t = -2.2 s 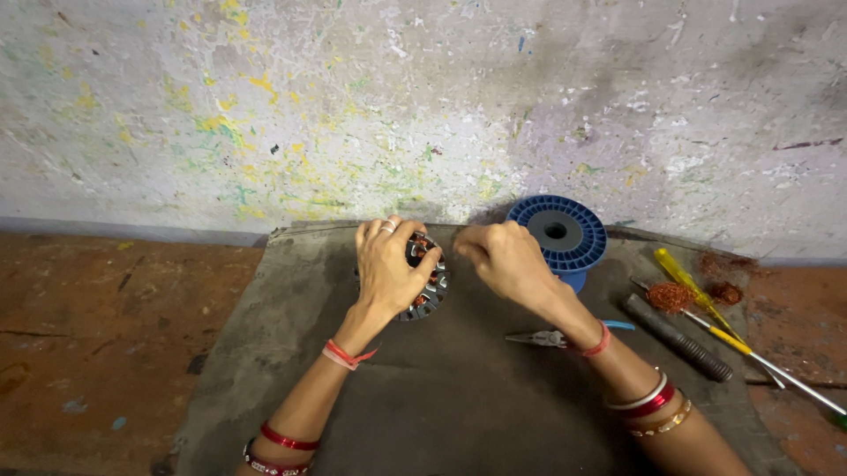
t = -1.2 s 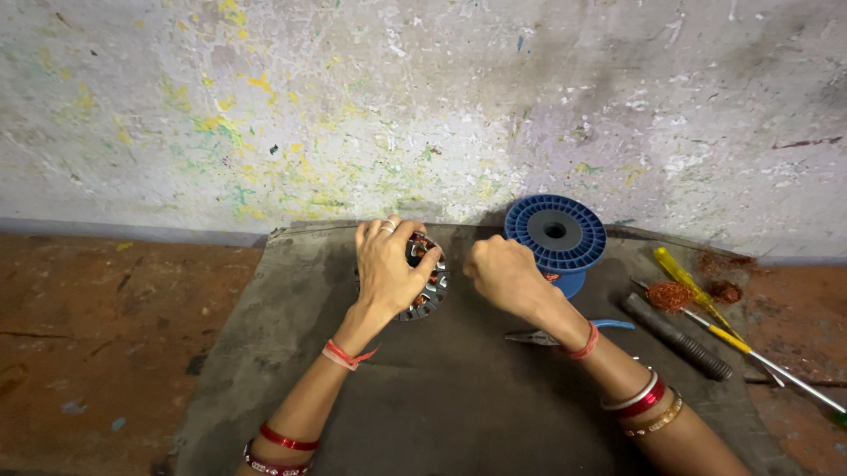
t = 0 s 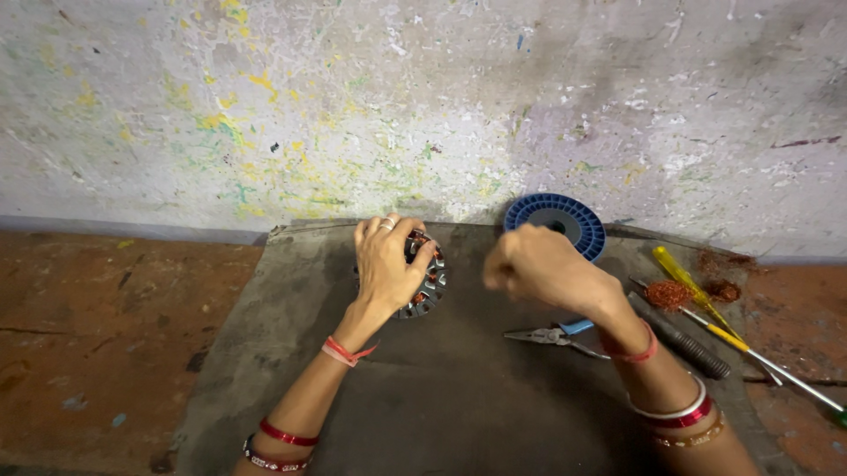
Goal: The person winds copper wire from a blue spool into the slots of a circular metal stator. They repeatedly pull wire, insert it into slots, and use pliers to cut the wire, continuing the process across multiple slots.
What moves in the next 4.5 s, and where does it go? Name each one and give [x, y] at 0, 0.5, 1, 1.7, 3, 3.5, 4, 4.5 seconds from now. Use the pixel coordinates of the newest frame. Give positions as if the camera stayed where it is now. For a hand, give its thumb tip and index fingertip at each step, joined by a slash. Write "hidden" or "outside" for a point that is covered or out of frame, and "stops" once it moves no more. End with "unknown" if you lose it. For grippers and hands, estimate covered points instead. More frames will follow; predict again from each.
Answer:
left hand: [432, 245]/[421, 229] [432, 244]/[420, 229] [432, 244]/[420, 229] [465, 266]/[461, 252] [523, 397]/[508, 395] [512, 408]/[505, 399] [507, 365]/[508, 351] [511, 342]/[504, 283]
right hand: [503, 274]/[488, 277] [456, 277]/[466, 267] [478, 253]/[483, 252] [486, 245]/[484, 248] [588, 284]/[586, 278] [502, 324]/[524, 322] [604, 255]/[608, 251] [555, 277]/[558, 254]

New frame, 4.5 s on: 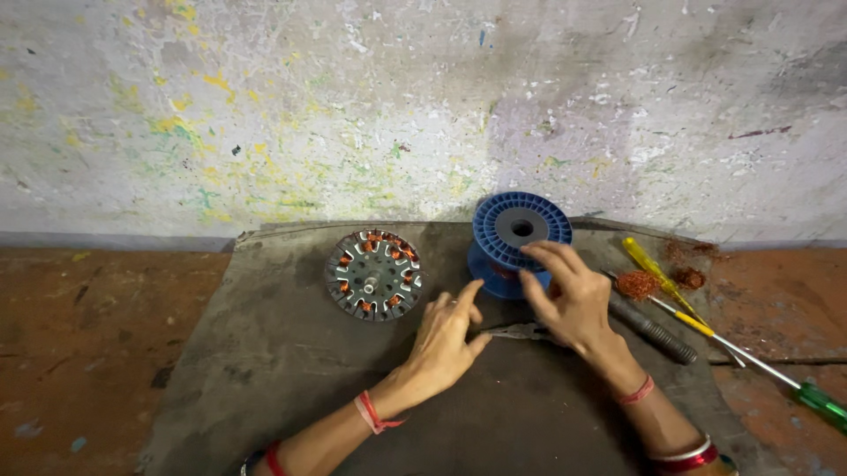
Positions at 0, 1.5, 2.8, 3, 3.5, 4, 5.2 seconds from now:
left hand: [486, 339]/[478, 281] [488, 313]/[482, 319] [470, 313]/[471, 277] [473, 315]/[472, 278] [483, 306]/[486, 289] [497, 317]/[511, 318] [490, 307]/[500, 317]
right hand: [526, 273]/[528, 250] [463, 245]/[503, 201] [558, 250]/[556, 242] [564, 269]/[563, 262] [516, 357]/[526, 360] [491, 373]/[519, 373] [522, 267]/[532, 230]

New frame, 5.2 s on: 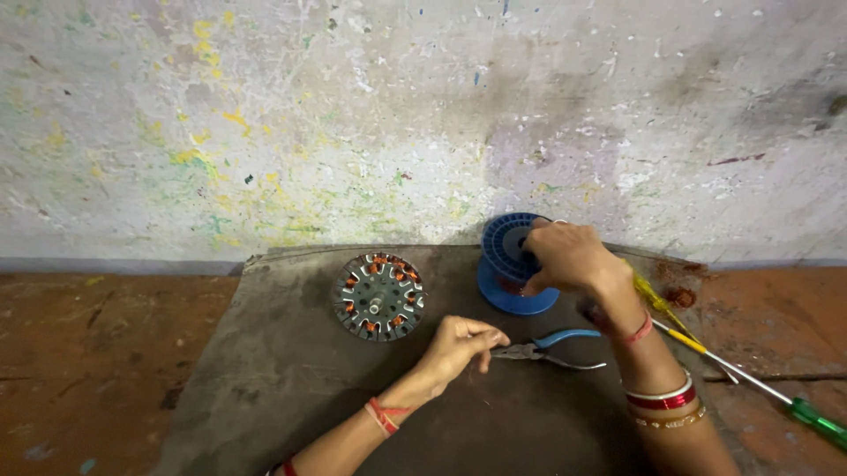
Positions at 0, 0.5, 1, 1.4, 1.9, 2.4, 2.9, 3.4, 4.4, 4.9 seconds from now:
right hand: [526, 294]/[535, 258] [527, 299]/[540, 263] [513, 289]/[509, 240] [497, 279]/[521, 244] [496, 279]/[514, 238] [493, 276]/[515, 248] [484, 283]/[500, 235] [490, 277]/[506, 211] [528, 292]/[507, 235] [543, 289]/[516, 234]

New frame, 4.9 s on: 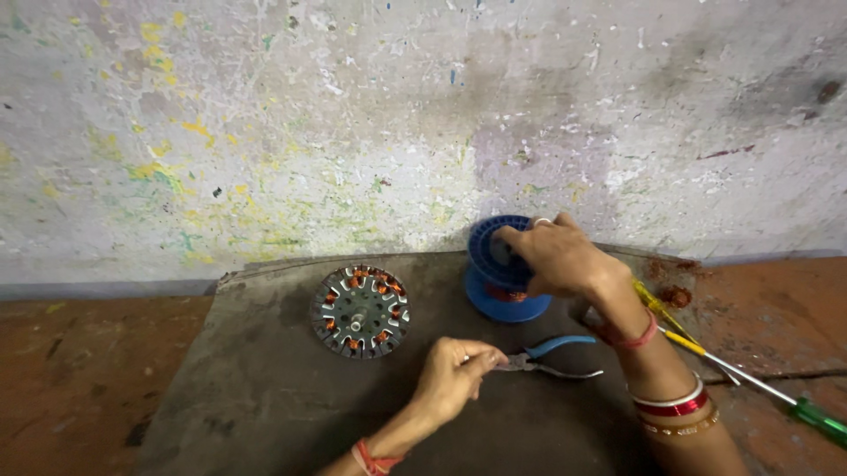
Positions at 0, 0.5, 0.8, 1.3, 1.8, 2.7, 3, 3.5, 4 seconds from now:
circular metal stator: [361, 312] [361, 312] [361, 312] [361, 312] [361, 312] [361, 312] [361, 312] [370, 313] [382, 307]
blue wire spool: [511, 267] [518, 263] [534, 262] [508, 276] [513, 269] [518, 271] stops
left hand: [495, 354]/[504, 363] [504, 368]/[507, 368] [504, 372]/[498, 379] [499, 369]/[491, 374] [484, 358]/[475, 367] [446, 332]/[457, 315] [442, 332]/[455, 309] [428, 331]/[450, 284] [396, 273]/[371, 260]
right hand: [532, 295]/[501, 238] [520, 296]/[499, 226] [502, 281]/[520, 208] [488, 301]/[499, 227] [483, 295]/[499, 209] [540, 304]/[508, 231] [515, 304]/[501, 236] [516, 301]/[498, 235] [424, 302]/[420, 262]

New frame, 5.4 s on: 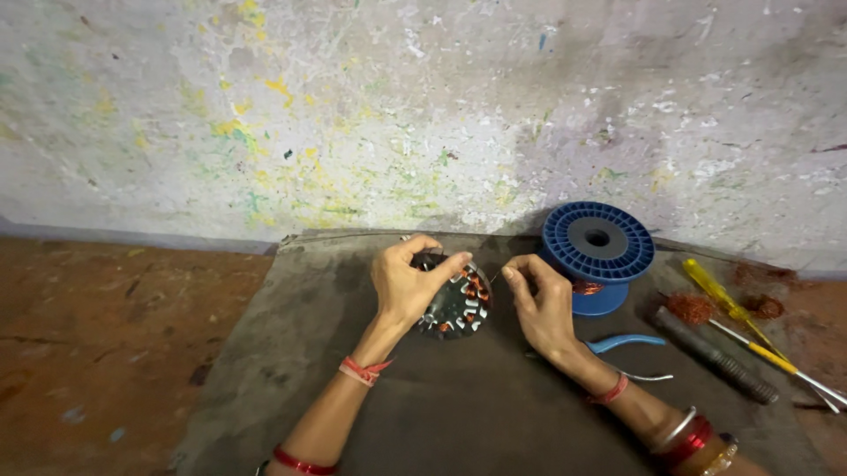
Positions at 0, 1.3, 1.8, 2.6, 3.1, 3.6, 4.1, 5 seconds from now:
circular metal stator: [447, 294] [442, 299] [439, 300] [424, 286] [419, 283] stops
thin copper wire strand: [495, 276] [480, 286] [476, 289] [508, 266] hidden hidden hidden [506, 266]
left hand: [464, 257]/[441, 257] [454, 253]/[434, 260] [444, 247]/[435, 264] [413, 230]/[407, 244] [493, 287]/[484, 267] [480, 264]/[472, 265] [474, 261]/[469, 262] [476, 274]/[468, 265]
right hand: [507, 270]/[509, 272] [488, 291]/[487, 285] [486, 295]/[483, 290] [526, 266]/[521, 267] [527, 267]/[523, 268] [584, 195]/[591, 183] [535, 241]/[579, 189] [555, 261]/[585, 211]

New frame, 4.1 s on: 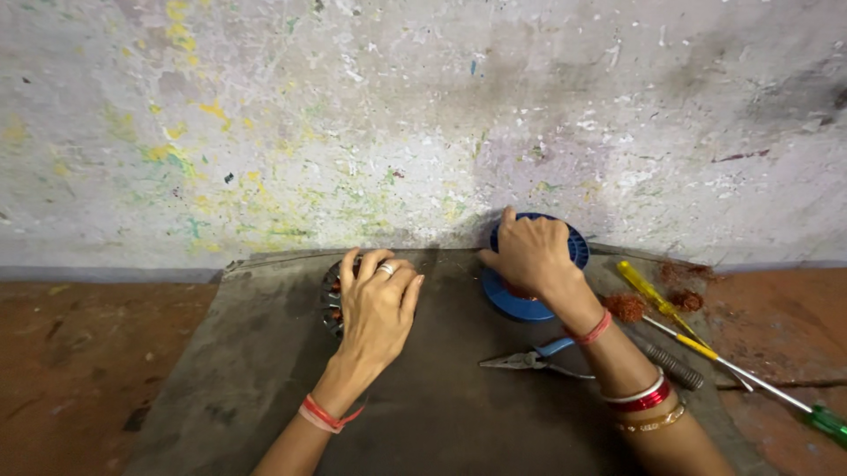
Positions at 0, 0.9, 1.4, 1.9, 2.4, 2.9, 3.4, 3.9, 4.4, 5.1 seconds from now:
thin copper wire strand: hidden [450, 279] [439, 281] [428, 283] [418, 285] [416, 283] [415, 281] [414, 279] hidden hidden
left hand: [419, 276]/[414, 276] [421, 289]/[414, 280] [425, 296]/[381, 240] [395, 273]/[392, 256] [401, 276]/[393, 266] [402, 272]/[384, 266] [396, 268]/[379, 265] [401, 273]/[386, 267] [375, 256]/[362, 254] [425, 285]/[420, 286]
right hand: [479, 253]/[516, 203] [498, 272]/[523, 223] [502, 286]/[502, 222] [436, 288]/[411, 263] [427, 288]/[424, 281] [456, 298]/[452, 295] [435, 295]/[431, 244] [423, 279]/[417, 272] [452, 263]/[460, 260] [482, 254]/[529, 240]

